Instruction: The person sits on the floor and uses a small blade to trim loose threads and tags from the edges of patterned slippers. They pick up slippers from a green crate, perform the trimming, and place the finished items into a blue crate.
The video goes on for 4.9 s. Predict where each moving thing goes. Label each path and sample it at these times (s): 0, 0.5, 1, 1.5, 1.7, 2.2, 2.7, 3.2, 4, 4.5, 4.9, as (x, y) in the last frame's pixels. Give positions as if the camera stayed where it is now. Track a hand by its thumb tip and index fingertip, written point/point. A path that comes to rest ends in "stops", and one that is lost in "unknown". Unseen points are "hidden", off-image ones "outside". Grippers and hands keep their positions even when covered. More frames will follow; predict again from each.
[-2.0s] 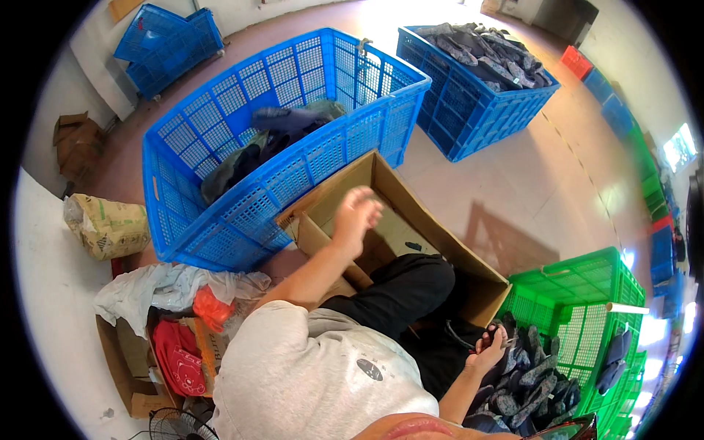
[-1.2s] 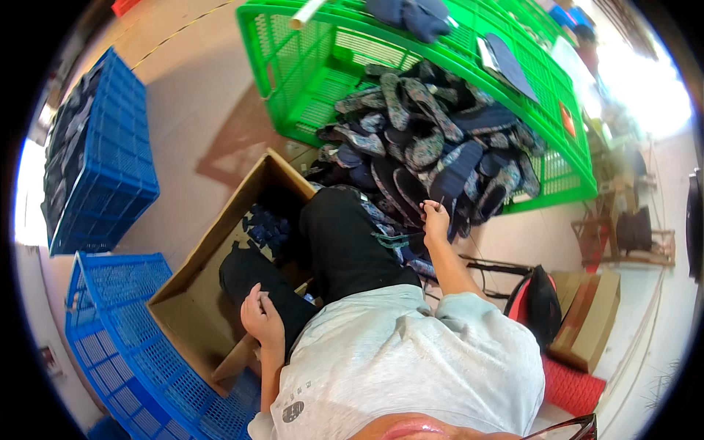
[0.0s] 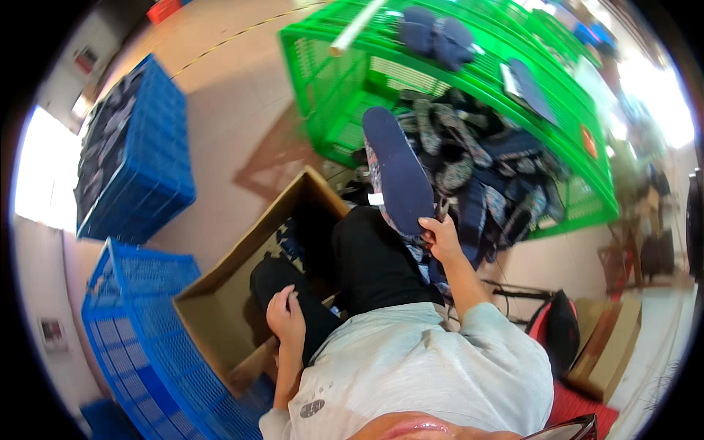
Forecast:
floral slipper with navy sole: (398, 174) (257, 296) (294, 307) (299, 311) (303, 310) (306, 308) (310, 302) stops
left hand: (293, 294)/(293, 289) (241, 290)/(247, 248) (262, 316)/(262, 311) (298, 361)/(299, 364) (294, 355)/(294, 358) (295, 349)/(292, 351) (296, 343)/(290, 345) (297, 341)/(288, 341) (290, 339)/(285, 339) stops
right hand: (422, 220)/(427, 214) (342, 302)/(324, 307) (312, 290)/(309, 277) (316, 291)/(313, 282) (320, 290)/(317, 281) (325, 289)/(320, 280) (328, 282)/(326, 276) stops

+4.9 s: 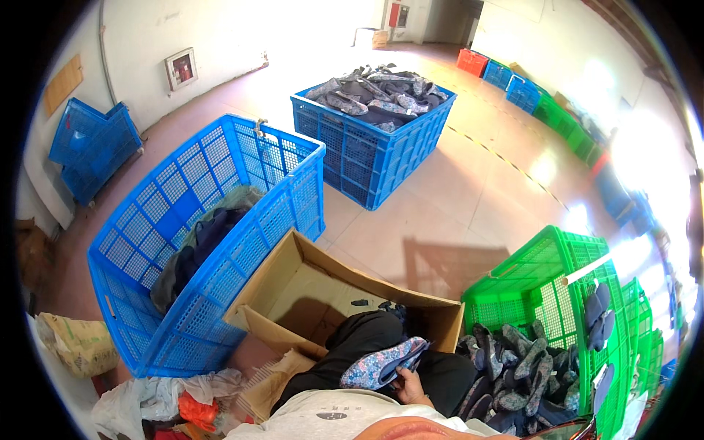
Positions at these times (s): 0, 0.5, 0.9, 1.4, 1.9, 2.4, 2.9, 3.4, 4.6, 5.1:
floral slipper with navy sole: (383, 364) (383, 364) (383, 364) (382, 364) (382, 363) (380, 364) (380, 363) (363, 363) (359, 368) (364, 369)
small black thread snips: hidden hidden hidden hidden hidden hidden hidden hidden (424, 349) (441, 355)
left hand: (323, 358)/(320, 357) (320, 359)/(318, 358) (319, 360)/(317, 358) (317, 362)/(316, 359) (316, 364)/(314, 361) (314, 366)/(313, 362) (307, 371)/(307, 367) (322, 337)/(324, 330) (391, 355)/(400, 344) (406, 348)/(399, 347)
right hand: (398, 367)/(398, 364) (398, 369)/(399, 365) (398, 369)/(399, 364) (397, 368)/(398, 364) (396, 368)/(399, 364) (396, 368)/(397, 362) (396, 368)/(399, 361) (384, 365)/(387, 362) (412, 347)/(414, 345) (438, 353)/(434, 350)

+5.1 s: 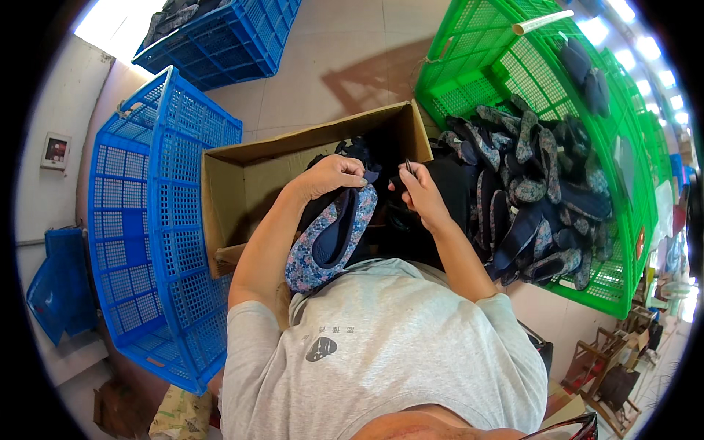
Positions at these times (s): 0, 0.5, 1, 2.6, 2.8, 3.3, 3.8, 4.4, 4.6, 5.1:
floral slipper with navy sole: (332, 235) (333, 237) (334, 238) (336, 236) (336, 235) (335, 236) (334, 233) (314, 232) stops
small black thread snips: (408, 172) (375, 208) (375, 203) (375, 198) (373, 199) (377, 202) (365, 173) (375, 201) (379, 206) (380, 216)
left hand: (362, 185)/(355, 188) (372, 181)/(369, 186) (374, 182)/(372, 186) (377, 182)/(373, 186) (377, 178)/(374, 182) (346, 178)/(345, 178) (350, 201)/(344, 198) (353, 211)/(348, 208) (358, 215)/(354, 212) (360, 218)/(357, 213)
right hand: (402, 171)/(398, 169) (378, 203)/(378, 207) (374, 197)/(376, 203) (372, 197)/(375, 202) (373, 197)/(374, 202) (377, 193)/(377, 198) (367, 168)/(364, 169) (377, 201)/(371, 200) (382, 205)/(377, 202) (381, 218)/(379, 216)

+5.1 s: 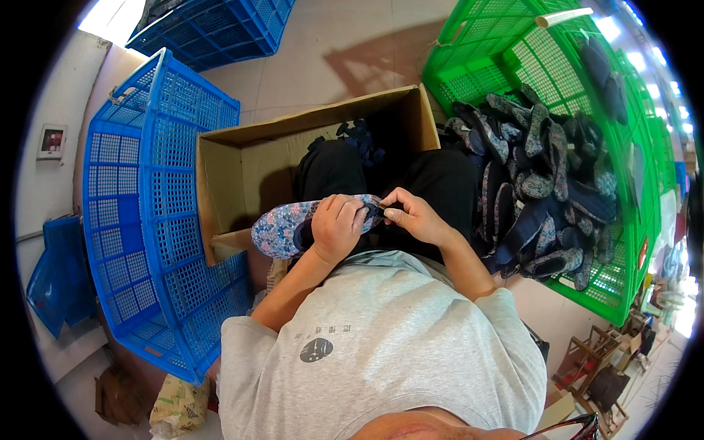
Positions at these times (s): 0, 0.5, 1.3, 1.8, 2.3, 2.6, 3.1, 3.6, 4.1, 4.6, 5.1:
floral slipper with navy sole: (315, 224) (314, 224) (316, 222) (310, 222) (363, 200) (369, 201) (362, 217) (360, 246) (360, 234) (365, 225) (351, 194)
small black thread snips: (384, 208) (384, 209) (398, 203) (391, 197) (392, 141) hidden hidden hidden (375, 183) (369, 171) (388, 184)
left hand: (363, 210)/(360, 206) (367, 212)/(363, 208) (374, 218)/(371, 213) (360, 197)/(355, 192) (379, 164)/(372, 157) (365, 157)/(370, 130) (344, 181)/(356, 162) (360, 231)/(364, 222) (342, 213)/(358, 207) (347, 199)/(367, 192) (341, 180)/(345, 152)
right hand: (385, 211)/(383, 208) (387, 214)/(386, 211) (400, 200)/(398, 201) (378, 206)/(386, 184) (381, 148)/(391, 122) (390, 147)/(392, 127) (380, 174)/(373, 162) (394, 219)/(378, 217) (360, 202)/(359, 200) (352, 187)/(355, 188) (371, 180)/(364, 179)

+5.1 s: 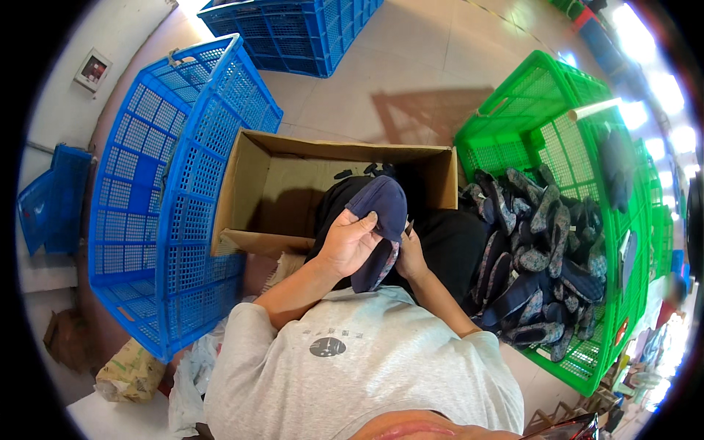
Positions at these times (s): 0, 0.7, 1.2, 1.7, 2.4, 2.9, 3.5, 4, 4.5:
floral slipper with navy sole: (376, 229) (361, 228) (359, 229) (363, 229) (362, 230) (355, 227) (347, 224) stops
small black thread snips: (408, 229) (403, 230) (390, 231) (395, 233) (396, 233) (400, 234) (410, 248) (399, 261) (395, 262)
left hand: (375, 214)/(384, 191) (367, 207)/(369, 214) (359, 215)/(355, 221) (358, 222)/(361, 214) (329, 228)/(331, 222) (344, 270)/(350, 262) (369, 244)/(368, 241) (385, 240)/(384, 237) (386, 238)/(387, 234)
right hand: (395, 222)/(388, 220) (382, 239)/(389, 234) (379, 236)/(390, 237) (382, 235)/(389, 239) (383, 232)/(388, 237) (381, 238)/(384, 232) (399, 250)/(392, 240) (398, 267)/(399, 259) (394, 266)/(396, 263)

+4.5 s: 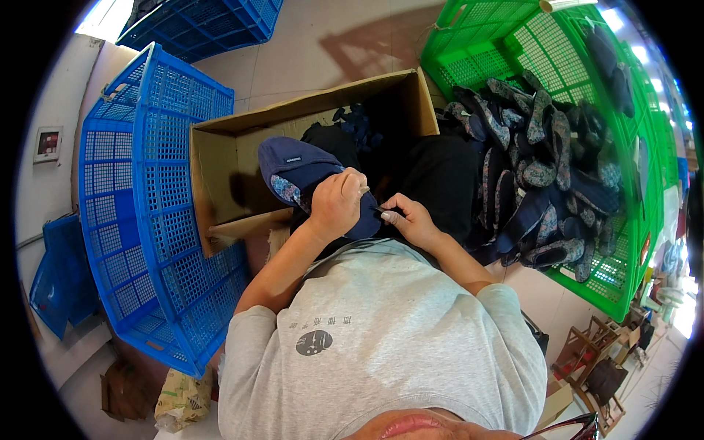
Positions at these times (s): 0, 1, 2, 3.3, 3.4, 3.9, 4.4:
small black thread snips: (382, 210) (398, 202) (381, 201) stops
left hand: (362, 188)/(360, 184) (369, 202)/(369, 198) (367, 192)/(367, 192) (352, 196)/(353, 188) (354, 202)/(354, 193) (358, 201)/(358, 198) (354, 191)/(349, 187)
right hand: (382, 215)/(384, 211) (376, 216)/(382, 199) (378, 209)/(378, 198) (377, 208)/(373, 202) (376, 208)/(372, 202) (378, 208)/(374, 202) (372, 207)/(372, 196)

